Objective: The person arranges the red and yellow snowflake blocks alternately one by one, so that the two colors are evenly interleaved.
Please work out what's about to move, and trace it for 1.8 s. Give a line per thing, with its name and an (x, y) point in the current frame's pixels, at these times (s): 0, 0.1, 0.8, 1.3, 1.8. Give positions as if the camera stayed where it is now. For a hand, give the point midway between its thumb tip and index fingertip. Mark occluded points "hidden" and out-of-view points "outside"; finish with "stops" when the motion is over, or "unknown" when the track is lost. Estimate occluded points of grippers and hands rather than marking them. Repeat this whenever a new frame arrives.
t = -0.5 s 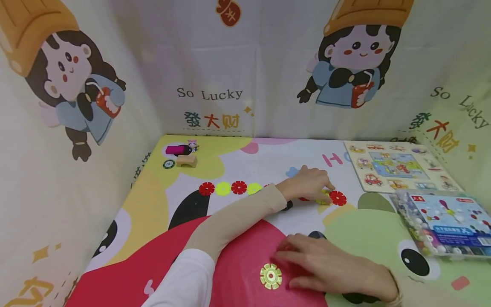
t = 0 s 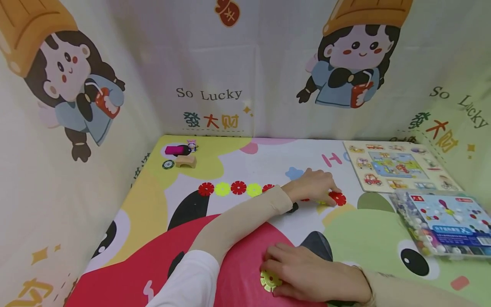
yellow snowflake block: (271, 280) (273, 282) (276, 290) (320, 243) (361, 200)
right hand: (267, 290) (267, 291) (271, 302) (317, 250) (360, 205)

